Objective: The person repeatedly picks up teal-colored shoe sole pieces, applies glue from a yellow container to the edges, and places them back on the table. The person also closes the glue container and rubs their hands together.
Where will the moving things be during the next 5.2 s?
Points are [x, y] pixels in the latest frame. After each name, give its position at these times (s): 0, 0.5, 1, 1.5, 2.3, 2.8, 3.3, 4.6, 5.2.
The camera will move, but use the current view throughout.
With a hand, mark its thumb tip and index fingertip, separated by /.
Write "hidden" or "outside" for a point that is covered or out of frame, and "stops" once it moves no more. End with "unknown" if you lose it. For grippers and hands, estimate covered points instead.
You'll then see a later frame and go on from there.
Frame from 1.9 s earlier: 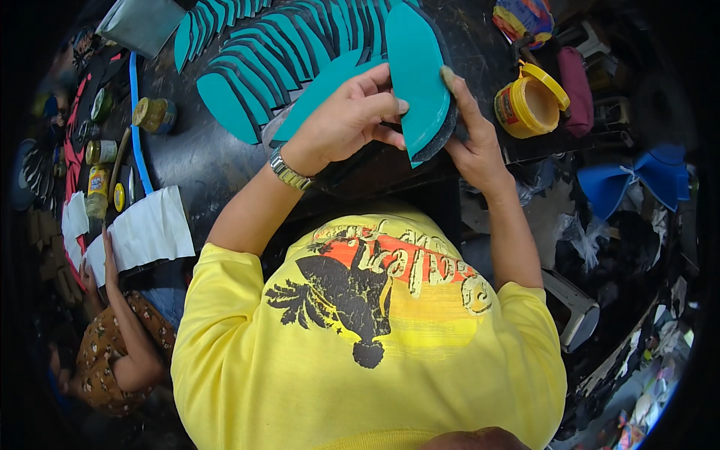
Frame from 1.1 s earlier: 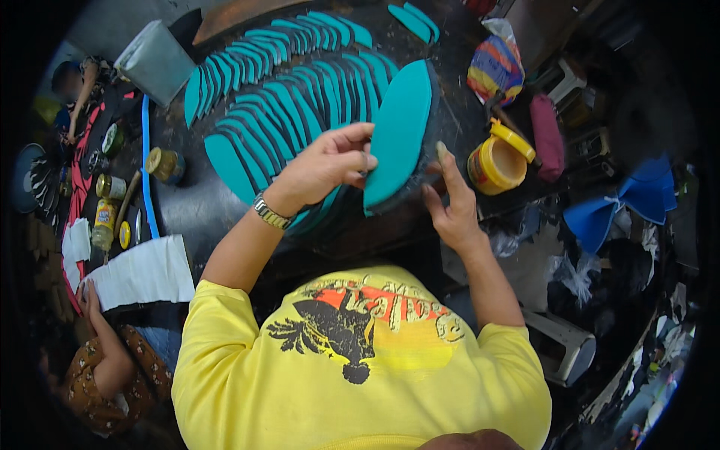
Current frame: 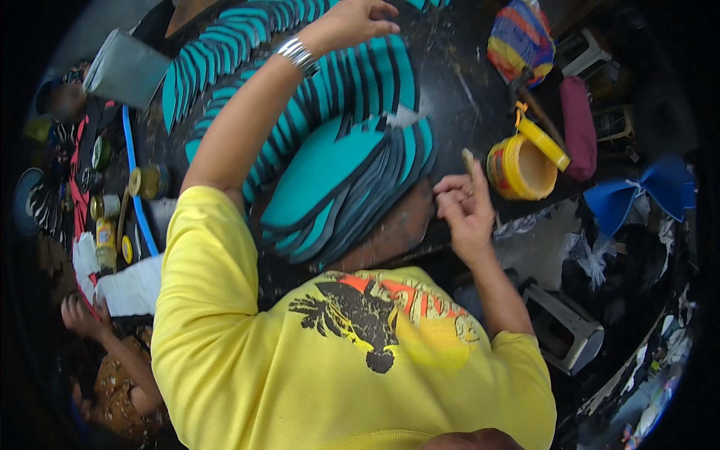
teal sole piece with dark edge: [322, 180] [326, 173] [380, 185] [411, 192] [404, 169] [394, 157] [410, 175] outside hidden
left hand: [392, 29]/[389, 12] [314, 201]/[291, 163] [369, 184]/[380, 162] [404, 202]/[421, 184] [401, 183]/[414, 170] [394, 171]/[404, 158] [401, 190]/[419, 172] [391, 0]/outside [305, 221]/[280, 169]
right hand: [444, 200]/[467, 159] [529, 169]/[537, 174] [532, 224]/[528, 199] [459, 212]/[443, 175] [450, 232]/[442, 197] [433, 252]/[409, 244] [437, 221]/[431, 191] [447, 207]/[467, 169] [516, 174]/[530, 169]

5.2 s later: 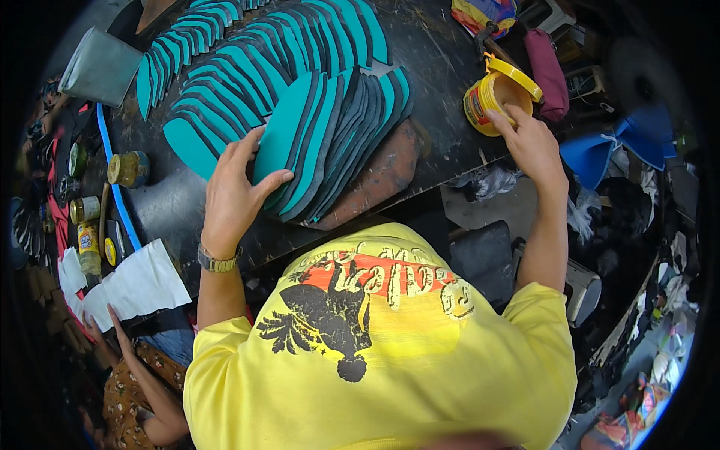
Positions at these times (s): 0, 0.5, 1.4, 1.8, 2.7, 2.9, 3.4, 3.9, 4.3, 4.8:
teal sole piece with dark edge: [286, 133] [293, 130] [261, 92] [363, 120] [369, 116] [364, 99] [388, 119] [370, 105] [332, 12] outside
left hand: [291, 178]/[261, 130] [292, 179]/[268, 120] [269, 127]/[259, 111] [370, 129]/[377, 118] [376, 126]/[388, 117] [371, 119]/[380, 112] [383, 133]/[399, 122] [371, 115]/[382, 110] [321, 19]/[324, 16] outside
right hand: [494, 111]/[506, 111] [500, 146]/[519, 117] [510, 162]/[518, 129] [438, 171]/[436, 115] [418, 176]/[389, 143] [413, 199]/[374, 187] [438, 145]/[413, 108] [405, 198]/[362, 190] [448, 141]/[464, 104] [440, 150]/[457, 112]

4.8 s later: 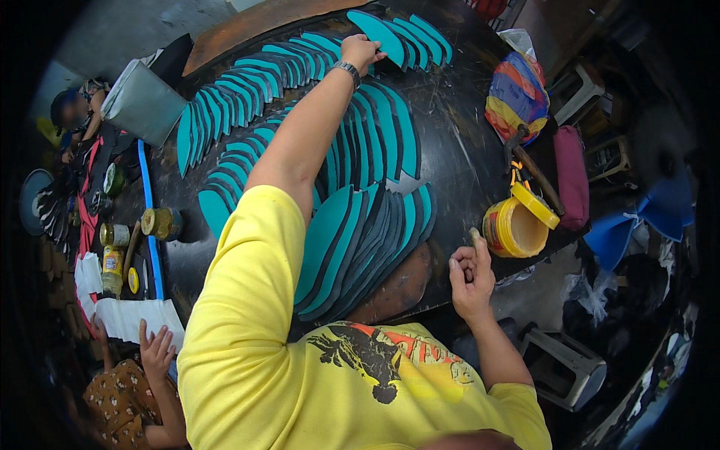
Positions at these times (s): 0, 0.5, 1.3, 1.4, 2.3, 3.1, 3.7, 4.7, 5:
teal sole piece with dark edge: [324, 238] [324, 238] [321, 239] [321, 239] [304, 228] [369, 241] [384, 246] [354, 80] [368, 40]
left hand: [379, 40]/[376, 40] [376, 70]/[374, 61] [323, 270]/[303, 215] [325, 270]/[305, 218] [305, 233]/[310, 212] [370, 256]/[383, 236] [378, 262]/[391, 244] [349, 96]/[347, 93] [366, 44]/[354, 40]
right hand: [454, 263]/[476, 229] [452, 260]/[473, 229] [538, 234]/[546, 222] [524, 250]/[542, 228] [426, 298]/[436, 252] [414, 298]/[399, 269] [431, 279]/[410, 254] [448, 251]/[474, 213] [444, 260]/[467, 223]

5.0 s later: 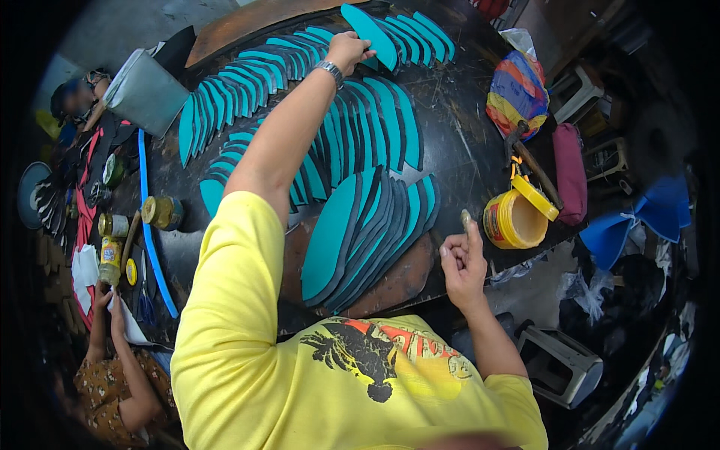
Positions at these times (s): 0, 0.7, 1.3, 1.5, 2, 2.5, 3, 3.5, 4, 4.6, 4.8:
teal sole piece with dark edge: [331, 236] [331, 236] [327, 237] [322, 230] [381, 257] [392, 260] [385, 243] [390, 254] [330, 100] [362, 42] [360, 44]
left hand: [371, 39]/[358, 36] [368, 125]/[364, 100] [334, 258]/[316, 199] [326, 249]/[310, 202] [386, 266]/[400, 253] [392, 268]/[412, 255] [389, 254]/[405, 242] [389, 262]/[405, 250] [320, 111]/[332, 106] [362, 41]/[358, 44] [359, 49]/[343, 45]
right hand: [445, 251]/[468, 215] [453, 252]/[464, 220] [528, 222]/[536, 213] [528, 243]/[543, 220] [465, 294]/[460, 263] [426, 289]/[422, 255] [438, 309]/[416, 298] [419, 296]/[397, 278] [450, 245]/[488, 210] [452, 242]/[482, 203] [453, 238]/[481, 200]

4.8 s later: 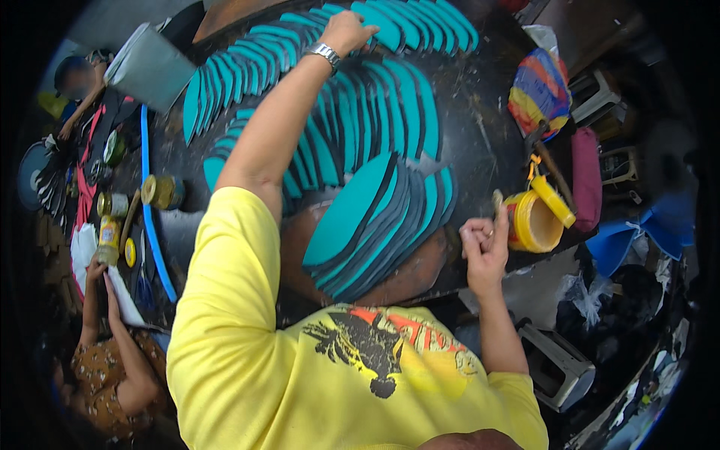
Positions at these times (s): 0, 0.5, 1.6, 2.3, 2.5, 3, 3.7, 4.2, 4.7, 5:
teal sole piece with dark edge: [350, 210] [350, 210] [315, 190] [381, 232] [371, 222] [365, 216] [377, 219] [317, 54] [365, 21] [370, 28]
left hand: [379, 30]/[362, 25] [338, 233]/[324, 186] [329, 204]/[324, 182] [380, 244]/[395, 224] [377, 236]/[390, 222] [369, 225]/[385, 217] [375, 229]/[390, 224] [311, 64]/[312, 58] [365, 21]/[360, 20] [366, 25]/[358, 17]
right hand: [466, 234]/[497, 197] [485, 239]/[488, 221] [530, 267]/[537, 240] [425, 255]/[404, 220] [417, 269]/[393, 245] [420, 295]/[392, 291] [408, 280]/[372, 273] [447, 240]/[475, 199] [445, 246]/[475, 202] [448, 240]/[477, 198]

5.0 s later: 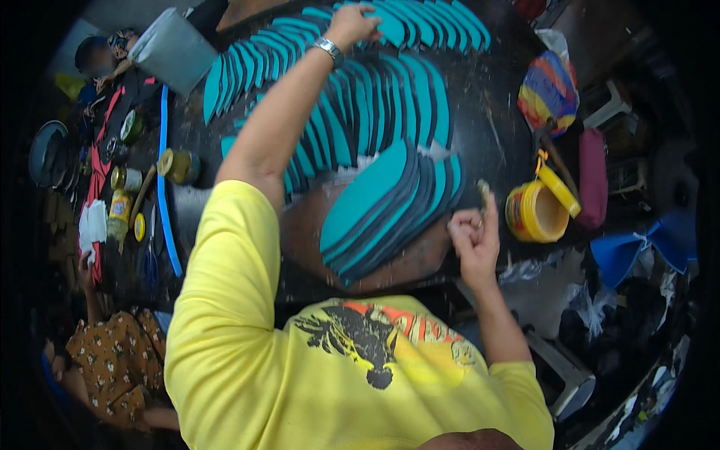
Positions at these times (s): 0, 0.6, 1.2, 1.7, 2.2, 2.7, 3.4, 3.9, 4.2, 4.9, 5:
teal sole piece with dark edge: [363, 197] [363, 197] [383, 187] [404, 268] [400, 280] [395, 266] [392, 285] [360, 220] [304, 145] [458, 90] [474, 91]
left hand: [384, 21]/[377, 14] [369, 223]/[352, 165] [384, 194]/[375, 167] [418, 249]/[435, 216] [413, 256]/[434, 207] [405, 243]/[422, 194] [406, 264]/[433, 212] [359, 184]/[370, 141] [295, 112]/[296, 86] [447, 63]/[444, 47] [461, 64]/[456, 48]
right hand: [455, 227]/[485, 188] [534, 217]/[545, 211] [522, 259]/[540, 240] [473, 248]/[469, 213] [454, 250]/[458, 212] [447, 270]/[440, 244] [445, 257]/[455, 210] [442, 268]/[448, 223] [476, 225]/[499, 193] [463, 234]/[493, 203] [462, 235]/[492, 205]

